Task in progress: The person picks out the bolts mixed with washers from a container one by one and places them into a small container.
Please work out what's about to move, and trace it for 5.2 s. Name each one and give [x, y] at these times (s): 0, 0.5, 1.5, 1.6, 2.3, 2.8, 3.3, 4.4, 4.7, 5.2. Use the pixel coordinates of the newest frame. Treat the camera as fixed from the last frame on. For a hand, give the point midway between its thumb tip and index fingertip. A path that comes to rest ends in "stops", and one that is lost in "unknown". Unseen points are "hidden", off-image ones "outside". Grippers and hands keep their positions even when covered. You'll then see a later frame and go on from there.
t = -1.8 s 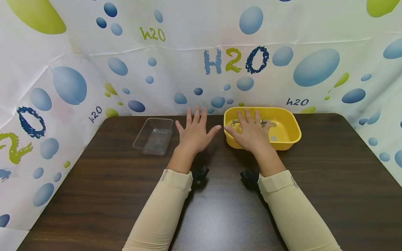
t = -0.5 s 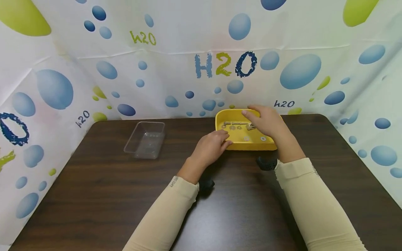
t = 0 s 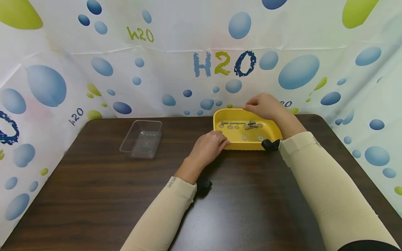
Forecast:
small clear plastic container: [143, 139] [143, 139] [143, 139] [143, 139] [143, 139] [143, 139] [143, 139] [143, 139] [143, 138] [154, 138]
silver bolt: hidden hidden hidden hidden hidden hidden [240, 121] [182, 112] [165, 122] [156, 132]
left hand: [224, 144] [217, 133] [217, 134] unknown
right hand: [239, 108] [249, 123] [250, 127] [250, 127] [241, 123] [236, 126] [238, 125] [177, 115] [159, 126] [152, 135]

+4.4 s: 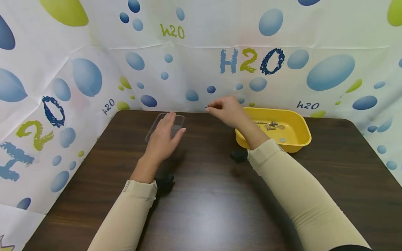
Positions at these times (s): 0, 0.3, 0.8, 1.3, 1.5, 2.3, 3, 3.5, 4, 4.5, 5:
small clear plastic container: [166, 130] [167, 131] [176, 131] [186, 131] stops
silver bolt: [207, 107] [189, 116] [180, 125] [184, 131] [183, 135] hidden hidden hidden hidden [196, 136] [196, 136]
left hand: [175, 122] [153, 122] [165, 131] [174, 133] [174, 132] [175, 133] [175, 133] [173, 133] [173, 133] [176, 131] [203, 128]
right hand: [202, 110] [184, 120] [176, 127] [180, 133] [178, 137] [180, 143] [180, 143] [180, 142] [181, 133] [211, 110] [247, 104]

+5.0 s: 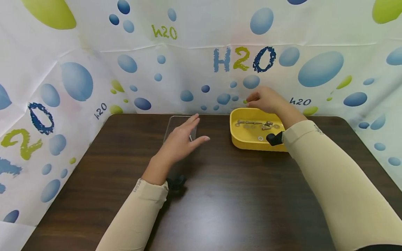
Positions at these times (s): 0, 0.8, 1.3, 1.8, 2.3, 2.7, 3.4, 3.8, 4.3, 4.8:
silver bolt: hidden hidden hidden hidden hidden hidden [247, 114] [236, 108] [213, 105] [194, 118]
left hand: [199, 129] [235, 132] [235, 132] [235, 131] [234, 132] [234, 132] [234, 131] [223, 126] [191, 124] [169, 129]
right hand: [242, 103] [262, 119] [263, 124] [260, 124] [260, 127] [256, 124] [243, 116] [231, 110] [208, 109] [189, 120]

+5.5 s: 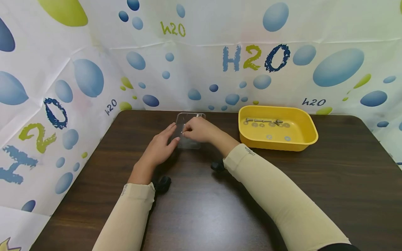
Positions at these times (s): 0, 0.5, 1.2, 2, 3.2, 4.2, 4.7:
silver bolt: [183, 132] hidden hidden hidden hidden [197, 136] [197, 136]
left hand: [173, 131] [172, 132] [172, 133] [171, 133] [193, 128] [242, 135] [242, 135]
right hand: [178, 135] [176, 141] [178, 142] [176, 138] [233, 109] [271, 112] [268, 118]

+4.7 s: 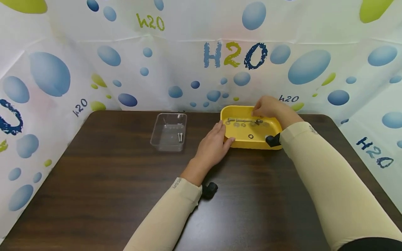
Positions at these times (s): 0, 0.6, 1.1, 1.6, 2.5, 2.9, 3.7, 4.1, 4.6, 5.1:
silver bolt: hidden hidden hidden hidden hidden hidden [248, 120] [247, 117] [242, 113] [219, 109]
right hand: [248, 114] [250, 117] [253, 120] [253, 122] [252, 126] [250, 127] [243, 122] [243, 120] [237, 116] [214, 111]

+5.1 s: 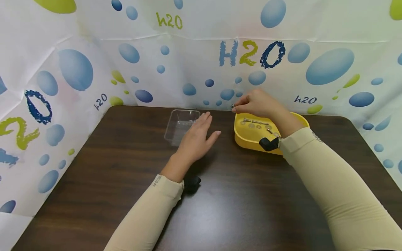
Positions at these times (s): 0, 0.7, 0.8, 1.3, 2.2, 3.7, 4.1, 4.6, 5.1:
silver bolt: [233, 107] [195, 114] [190, 117] [180, 128] [179, 136] stops
left hand: [211, 124] [172, 128] [170, 128] [167, 129] [167, 129] [167, 125] [173, 120] [209, 121] [232, 124]
right hand: [228, 110] [191, 116] [186, 120] [176, 131] [176, 139] [177, 126] [202, 109] [242, 109] [263, 121]

